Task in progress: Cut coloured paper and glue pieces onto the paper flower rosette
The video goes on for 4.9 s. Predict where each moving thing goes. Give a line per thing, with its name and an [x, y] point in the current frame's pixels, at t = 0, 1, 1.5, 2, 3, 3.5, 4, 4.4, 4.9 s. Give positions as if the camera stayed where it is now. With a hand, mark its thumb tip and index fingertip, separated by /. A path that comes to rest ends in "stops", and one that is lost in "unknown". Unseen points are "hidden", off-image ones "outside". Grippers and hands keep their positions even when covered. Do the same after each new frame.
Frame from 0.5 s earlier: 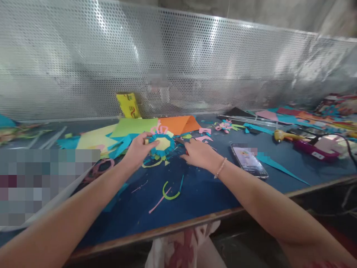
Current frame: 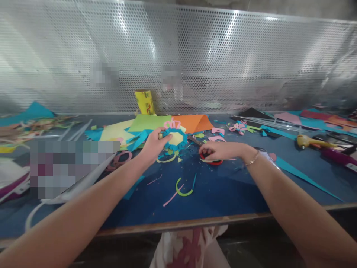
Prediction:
blue and yellow paper flower rosette: [175, 138] [181, 140] [181, 140] [181, 141] [176, 156] stops
yellow and blue notched paper ribbon: [207, 160] [198, 145] [199, 147] [200, 148] [237, 178] [277, 186] [267, 198] [269, 193] [267, 192]
yellow hot glue gun: [310, 142] [310, 142] [310, 142] [310, 142] [310, 142] [311, 137] [307, 130] [350, 101] [277, 161]
left hand: [173, 137]/[169, 131] [179, 139]/[175, 134] [178, 138]/[174, 133] [178, 138]/[174, 134] [176, 145]/[174, 139] [281, 219]/[275, 192] [251, 206]/[256, 201] [263, 214]/[266, 194] [280, 241]/[272, 206]
right hand: [204, 160]/[200, 157] [197, 147]/[189, 141] [205, 155]/[188, 140] [205, 156]/[189, 143] [254, 148]/[252, 152] [314, 142]/[312, 137] [304, 131]/[309, 133] [337, 114]/[356, 110] [282, 171]/[288, 166]

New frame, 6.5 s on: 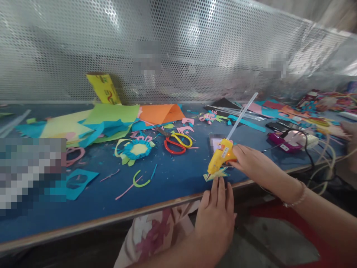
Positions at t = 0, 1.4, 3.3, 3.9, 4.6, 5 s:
blue and yellow paper flower rosette: [138, 149] [138, 149] hidden [122, 136] [124, 134] [127, 135]
yellow and blue notched paper ribbon: [215, 175] [215, 185] [155, 131] [157, 135] [154, 136] [155, 139]
yellow hot glue gun: [221, 155] hidden [260, 139] stops
left hand: [237, 212]/[232, 186] [222, 205]/[224, 198] unknown

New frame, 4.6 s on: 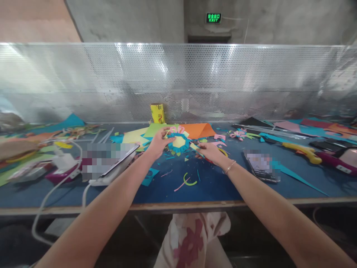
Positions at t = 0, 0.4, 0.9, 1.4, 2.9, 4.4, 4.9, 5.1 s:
blue and yellow paper flower rosette: [178, 142] [181, 143] [182, 145] [183, 144] [185, 146] [187, 144] [185, 138] [182, 138]
yellow and blue notched paper ribbon: [195, 147] [195, 149] [197, 149] [197, 149] [201, 157] [201, 153] [195, 150] [192, 150]
left hand: [176, 140]/[172, 129] [179, 140]/[176, 131] [180, 142]/[177, 133] [180, 142]/[177, 132] [183, 143]/[181, 133] unknown

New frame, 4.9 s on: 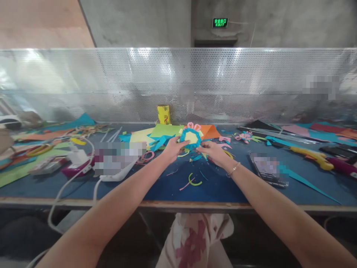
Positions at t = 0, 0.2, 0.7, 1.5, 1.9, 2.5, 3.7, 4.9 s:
blue and yellow paper flower rosette: [191, 138] [188, 138] [190, 140] [192, 139] [192, 139] [191, 139] [195, 152] [198, 151]
yellow and blue notched paper ribbon: [201, 151] [198, 151] [200, 153] [203, 154] [203, 155] [203, 153] [199, 134] [200, 133]
left hand: [192, 142]/[189, 140] [189, 142]/[185, 139] [190, 144]/[186, 139] [191, 143]/[186, 141] [192, 144]/[187, 142] [192, 144]/[187, 141] [196, 146]/[192, 148] [198, 149]/[193, 147]
right hand: [197, 150]/[197, 150] [197, 152]/[196, 150] [196, 146]/[196, 148] [197, 146]/[198, 149] [196, 148]/[197, 149] [199, 143]/[199, 148] [200, 145]/[200, 145] [249, 138]/[244, 144]

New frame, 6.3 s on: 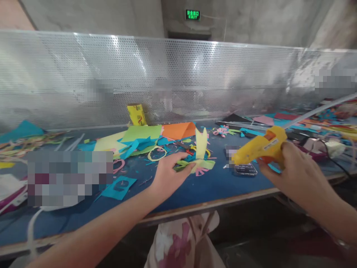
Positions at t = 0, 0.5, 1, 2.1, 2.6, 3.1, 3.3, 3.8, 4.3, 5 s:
blue and yellow paper flower rosette: [198, 164] [226, 173] [225, 171] [223, 169] [216, 163] [181, 144] [176, 144] [173, 146] [175, 148] [175, 143]
yellow and blue notched paper ribbon: [201, 142] [225, 146] [224, 147] [223, 146] [213, 140] [180, 123] [176, 125] [174, 125] [178, 127] [180, 128]
yellow hot glue gun: [262, 147] [270, 150] [274, 153] [280, 153] [275, 151] [272, 146] stops
left hand: [194, 164]/[191, 160] [219, 171]/[216, 169] [219, 171]/[215, 170] [217, 170]/[214, 169] [214, 159]/[207, 161] [178, 139]/[174, 135] [172, 141]/[169, 136] [171, 142]/[167, 138] [173, 143]/[169, 142] [171, 143]/[169, 143]
right hand: [259, 161]/[274, 158] [266, 165]/[275, 160] [269, 166]/[279, 163] [272, 167]/[287, 168] [266, 161]/[285, 153] unknown

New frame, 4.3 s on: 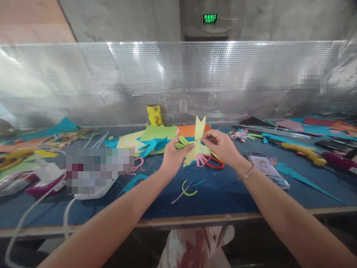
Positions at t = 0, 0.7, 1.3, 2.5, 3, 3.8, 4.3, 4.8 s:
blue and yellow paper flower rosette: [196, 150] [195, 145] [188, 142] [191, 138] [194, 142] [192, 141] [188, 154] [192, 158]
yellow and blue notched paper ribbon: [200, 128] [202, 130] [198, 146] [194, 159] [194, 162] [191, 163] [184, 170] [184, 170]
left hand: [195, 145]/[189, 143] [192, 144]/[189, 144] [186, 144]/[177, 135] [190, 146]/[186, 142] [192, 149]/[190, 145] [190, 146]/[185, 145] [183, 154]/[178, 153] [196, 155]/[196, 152]
right hand: [203, 141]/[203, 141] [205, 143]/[201, 139] [203, 144]/[198, 143] [199, 146]/[198, 140] [199, 145]/[200, 140] [204, 140]/[204, 137] [206, 143]/[207, 142] [193, 150]/[196, 148]

